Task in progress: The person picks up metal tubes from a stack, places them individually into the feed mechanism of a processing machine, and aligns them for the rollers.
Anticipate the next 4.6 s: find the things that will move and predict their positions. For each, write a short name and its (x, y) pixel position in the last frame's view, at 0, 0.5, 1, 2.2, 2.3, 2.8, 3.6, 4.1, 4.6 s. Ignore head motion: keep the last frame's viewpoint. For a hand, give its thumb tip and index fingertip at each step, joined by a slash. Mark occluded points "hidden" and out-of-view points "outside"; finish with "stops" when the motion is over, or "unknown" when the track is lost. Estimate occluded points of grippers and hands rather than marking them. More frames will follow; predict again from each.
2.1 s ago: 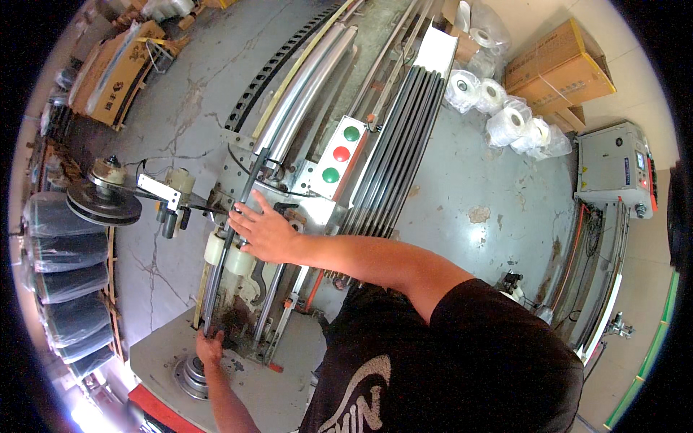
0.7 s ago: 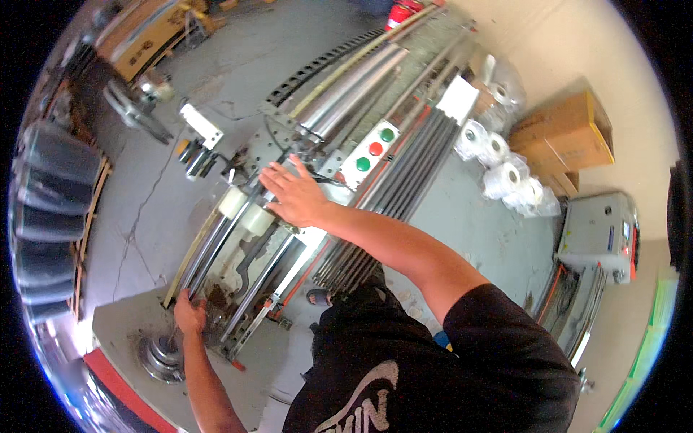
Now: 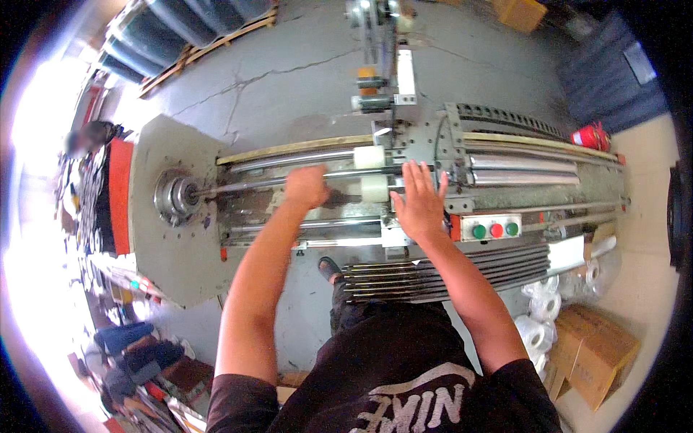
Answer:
long dark tapered metal tube: (323, 176) (319, 177) (327, 185) (314, 180) (311, 180) (299, 179) (311, 181) (321, 179) (313, 178)
small strip of white tape: (382, 131) (382, 131) (382, 131) (380, 133) (381, 131) (380, 223) (413, 271) (423, 208) (423, 211)
left hand: (328, 191)/(321, 176) (318, 191)/(315, 178) (259, 199)/(254, 175) (359, 191)/(360, 174) (359, 188)/(360, 174) (362, 181)/(362, 163) (359, 193)/(358, 168) (361, 190)/(359, 153) (373, 175)/(364, 146)
right hand: (395, 194)/(409, 164) (398, 195)/(410, 166) (389, 140)/(393, 143) (386, 133)/(387, 144) (396, 130)/(392, 141) (398, 220)/(390, 230) (417, 278)/(422, 280) (426, 230)/(420, 210) (424, 226)/(420, 216)

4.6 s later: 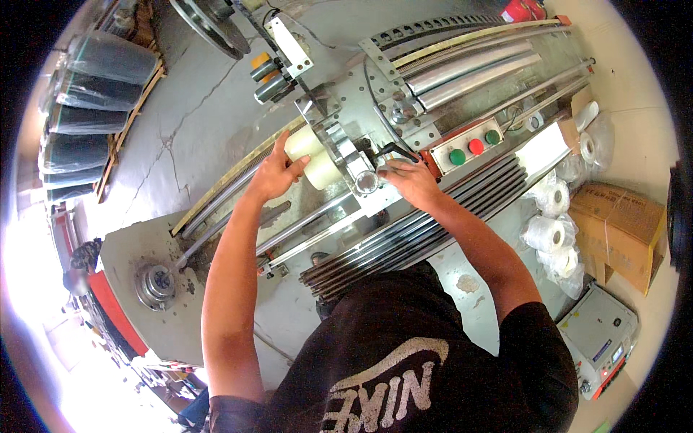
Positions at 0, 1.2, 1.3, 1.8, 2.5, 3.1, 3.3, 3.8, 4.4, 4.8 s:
long dark tapered metal tube: (247, 202) (243, 204) (243, 204) (227, 219) (228, 220) (231, 220) (235, 214) (238, 201) (242, 216) (245, 214)
small strip of white tape: (380, 170) (307, 174) (308, 173) (296, 144) (299, 145) (303, 150) (323, 182) hidden hidden hidden
left hand: (307, 160)/(285, 133) (301, 162)/(302, 165) (301, 161)/(304, 165) (297, 168)/(302, 171) (299, 164)/(292, 164) (299, 168)/(291, 171) (304, 166)/(304, 163) (294, 160)/(290, 156) (302, 176)/(300, 172) (302, 181)/(297, 173)
right hand: (394, 180)/(384, 171) (311, 188)/(319, 174) (313, 190)/(319, 175) (305, 130)/(300, 136) (303, 121)/(297, 135) (312, 133)/(305, 137) (328, 174)/(318, 170) (325, 363)/(329, 359) (385, 193)/(383, 181) (265, 220)/(260, 207)

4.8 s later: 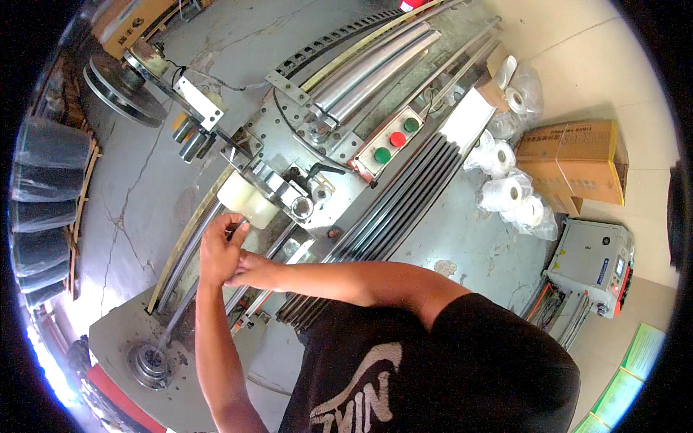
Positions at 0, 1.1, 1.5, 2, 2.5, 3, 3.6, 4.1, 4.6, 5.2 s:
long dark tapered metal tube: (202, 273) (373, 265) (380, 254) (371, 253) (379, 261) (380, 255) (380, 259) (376, 262) (398, 267) (417, 268)
left hand: (243, 227)/(238, 220) (313, 328)/(307, 322) (325, 316)/(319, 311) (290, 316)/(289, 317) (292, 323)/(293, 319) (287, 326)/(289, 325) (288, 331)/(282, 329) (271, 368)/(261, 363) (275, 415)/(267, 406) (295, 429)/(284, 420)
right hand: (223, 272)/(215, 262) (440, 178)/(439, 184) (435, 170)/(444, 177) (432, 214)/(434, 211) (409, 239)/(404, 218) (408, 245)/(398, 228) (411, 233)/(406, 224) (415, 206)/(412, 210) (459, 178)/(445, 167) (470, 216)/(470, 172)

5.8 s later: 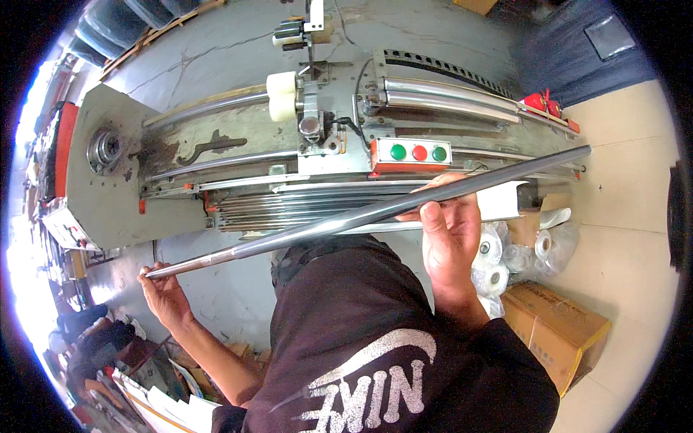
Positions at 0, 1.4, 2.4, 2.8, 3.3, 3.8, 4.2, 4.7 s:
long dark tapered metal tube: (352, 220) (400, 205) (389, 192) (388, 196) (384, 200) (393, 208) stops
left hand: (138, 279)/(146, 269) (160, 251)/(168, 247) (174, 241)/(179, 241) (172, 248)/(173, 243) (182, 261)/(166, 249) (165, 259)/(174, 254) (159, 255)/(167, 253) (158, 264)/(165, 257)
right hand: (429, 206)/(436, 178) (383, 213)/(387, 218) (372, 218)/(373, 219) (370, 227)/(369, 234) (364, 235)/(368, 236) (369, 233)/(368, 235) (374, 225)/(381, 236) (372, 230)/(381, 237)

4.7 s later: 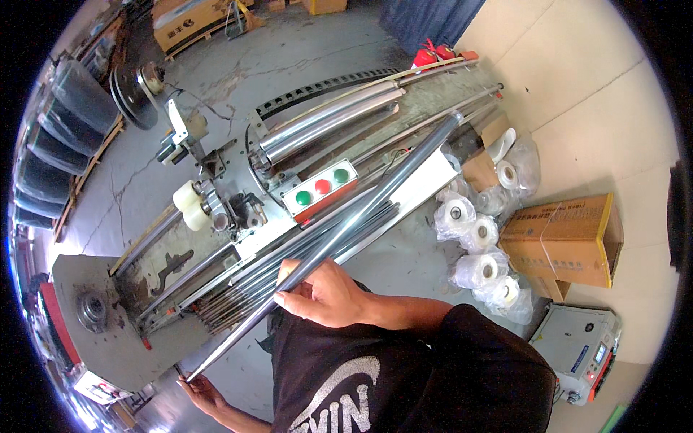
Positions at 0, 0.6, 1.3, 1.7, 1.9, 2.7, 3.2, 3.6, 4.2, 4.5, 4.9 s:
long dark tapered metal tube: (327, 249) (292, 293) (259, 314) (260, 321) (260, 324) (252, 348) (258, 340) (268, 325) (281, 309) (290, 299) (298, 293)
left hand: (181, 383)/(183, 375) (168, 391)/(164, 378) (151, 414)/(146, 398) (157, 419)/(147, 401) (158, 421)/(146, 402) (161, 428)/(140, 407) (165, 426)/(155, 409) (166, 414)/(166, 402) (174, 401)/(177, 393) (177, 395)/(180, 386) (180, 393)/(185, 387)
right hand: (278, 299)/(293, 297) (303, 278)/(301, 277) (336, 240)/(324, 237) (334, 253)/(324, 241) (336, 255)/(328, 241) (346, 277)/(340, 257) (347, 260)/(344, 242) (333, 266)/(329, 252) (309, 279)/(307, 270) (305, 282)/(298, 277) (302, 283)/(301, 286)

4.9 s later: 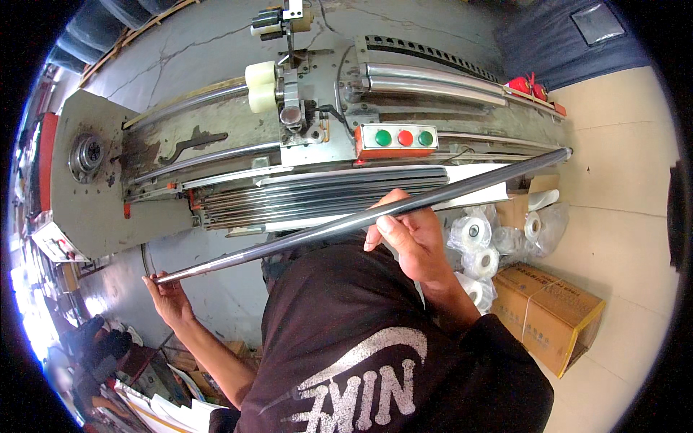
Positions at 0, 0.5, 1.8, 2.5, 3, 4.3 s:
long dark tapered metal tube: (341, 226) (329, 215) (322, 216) (321, 218) (318, 215) (301, 242)
long dark tapered metal tube: hidden hidden (320, 209) (320, 207) (317, 205) (286, 227)
left hand: (144, 280)/(152, 276) (146, 276)/(152, 268) (203, 213)/(202, 215) (206, 206)/(206, 207) (190, 212)/(192, 221) (183, 330)/(185, 323)
right hand: (378, 219)/(372, 222) (384, 190)/(367, 204) (382, 201)/(374, 204) (369, 192)/(365, 198) (369, 192)/(367, 196) (270, 225)/(270, 210)

